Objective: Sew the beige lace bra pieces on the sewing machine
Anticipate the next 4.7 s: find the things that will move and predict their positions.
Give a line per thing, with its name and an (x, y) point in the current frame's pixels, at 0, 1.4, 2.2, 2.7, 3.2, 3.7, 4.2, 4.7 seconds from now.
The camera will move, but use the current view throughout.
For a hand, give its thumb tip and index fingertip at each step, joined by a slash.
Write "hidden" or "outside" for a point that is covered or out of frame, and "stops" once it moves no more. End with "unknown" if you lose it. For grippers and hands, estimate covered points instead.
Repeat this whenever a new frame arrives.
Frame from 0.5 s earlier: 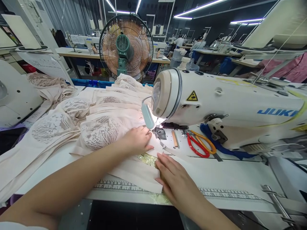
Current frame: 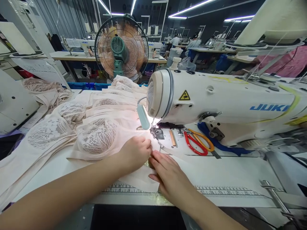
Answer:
beige lace bra piece: (103, 138) (106, 134) (102, 133) (101, 171) (105, 159) (121, 146) (111, 165) (114, 161)
left hand: (146, 151)/(145, 155) (142, 144)/(146, 141) (129, 136)/(134, 132) unknown
right hand: (154, 172)/(148, 159) (165, 165)/(159, 160) (157, 192)/(147, 190) (207, 181)/(190, 174) (161, 146)/(155, 148) (137, 161)/(141, 148) (139, 162)/(137, 150) (156, 173)/(152, 161)

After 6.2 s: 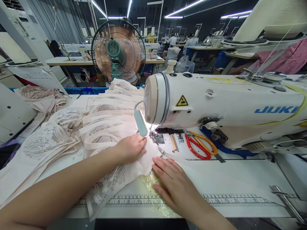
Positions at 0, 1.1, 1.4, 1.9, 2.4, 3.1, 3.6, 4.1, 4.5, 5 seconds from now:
beige lace bra piece: (113, 168) (113, 159) (108, 156) (99, 148) (102, 145) (105, 136) (111, 125) (103, 130) (97, 133) (98, 134)
left hand: (145, 150)/(146, 143) (143, 143)/(143, 138) (144, 165)/(143, 168) (135, 153)/(139, 150) (142, 155)/(150, 152) (142, 144)/(148, 142) (138, 135)/(144, 133) unknown
right hand: (157, 183)/(150, 168) (151, 178)/(148, 160) (147, 178)/(146, 157) (148, 168)/(148, 158) (154, 169)/(149, 161) (162, 162)/(158, 166) (157, 164)/(159, 167) (167, 181)/(163, 184) (163, 185)/(159, 187) (161, 184)/(160, 188)

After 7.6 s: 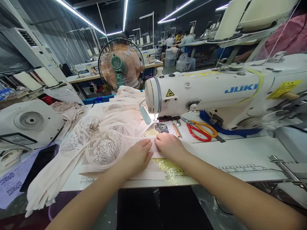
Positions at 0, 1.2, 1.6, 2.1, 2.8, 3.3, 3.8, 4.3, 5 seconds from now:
beige lace bra piece: (106, 151) (113, 141) (113, 141) (112, 140) (112, 138) (113, 136) (108, 137) (112, 164) (124, 152)
left hand: (152, 154)/(154, 149) (159, 140)/(155, 134) (157, 139)/(155, 133) (152, 146)/(156, 144) (150, 138)/(153, 136) (149, 136)/(150, 132) (107, 151)/(113, 145) (107, 137)/(107, 141) (150, 122)/(148, 123)
right hand: (161, 144)/(159, 147) (167, 161)/(160, 155) (166, 159)/(159, 153) (160, 154)/(155, 147) (164, 155)/(158, 151) (159, 165)/(157, 160) (166, 162)/(159, 165) (176, 149)/(175, 155) (156, 150)/(151, 143)

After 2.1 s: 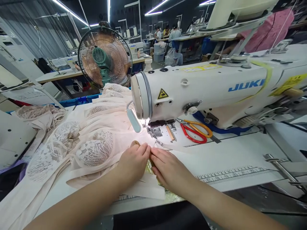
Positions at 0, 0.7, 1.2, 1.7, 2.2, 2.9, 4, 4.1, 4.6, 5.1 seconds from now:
beige lace bra piece: (98, 149) (99, 147) (98, 146) (91, 152) (93, 192) (111, 163) (107, 163) (107, 162) (105, 160) (104, 155)
left hand: (144, 155)/(148, 152) (141, 145)/(145, 142) (140, 143)/(141, 137) (88, 169)/(97, 159) (86, 154)/(87, 158) (141, 126)/(139, 127) (146, 146)/(148, 139) (146, 145)/(148, 139) (146, 143)/(147, 139) (148, 151)/(149, 148)
right hand: (154, 165)/(147, 156) (158, 167)/(152, 162) (154, 182)/(150, 175) (161, 176)/(153, 181) (172, 160)/(171, 166) (150, 159)/(143, 151) (155, 167)/(152, 152) (156, 167)/(152, 153) (157, 165)/(153, 153) (157, 164)/(152, 151)

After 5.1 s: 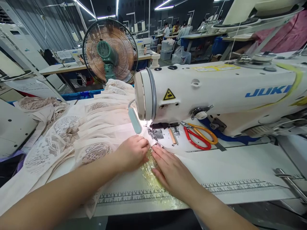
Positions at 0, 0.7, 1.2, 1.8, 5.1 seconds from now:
beige lace bra piece: (101, 153) (99, 148) (96, 152) (104, 137) (70, 163)
beige lace bra piece: (42, 153) (42, 153) (42, 153) (42, 153) (147, 172)
left hand: (147, 153)/(148, 150) (144, 140)/(148, 141) (129, 151)/(130, 149) (117, 151)/(121, 140) (78, 223)/(101, 201)
right hand: (156, 167)/(151, 153) (157, 167)/(152, 156) (159, 167)/(152, 159) (157, 169)/(152, 165) (169, 188)/(163, 172)

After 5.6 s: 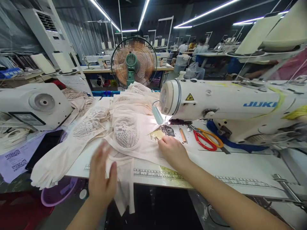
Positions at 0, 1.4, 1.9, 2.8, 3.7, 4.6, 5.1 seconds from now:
beige lace bra piece: (127, 137) (125, 133) (125, 133) (127, 130) (126, 128) (127, 132) (136, 162)
left hand: (116, 163)/(113, 147) (167, 144)/(160, 134) (165, 143)/(160, 134) (158, 147)/(162, 144) (158, 138)/(160, 138) (145, 138)/(146, 135) (131, 145)/(138, 138)
right hand: (165, 145)/(160, 149) (171, 163)/(167, 152) (168, 162)/(164, 153) (168, 159)/(162, 150) (171, 156)/(165, 152) (140, 193)/(136, 177) unknown

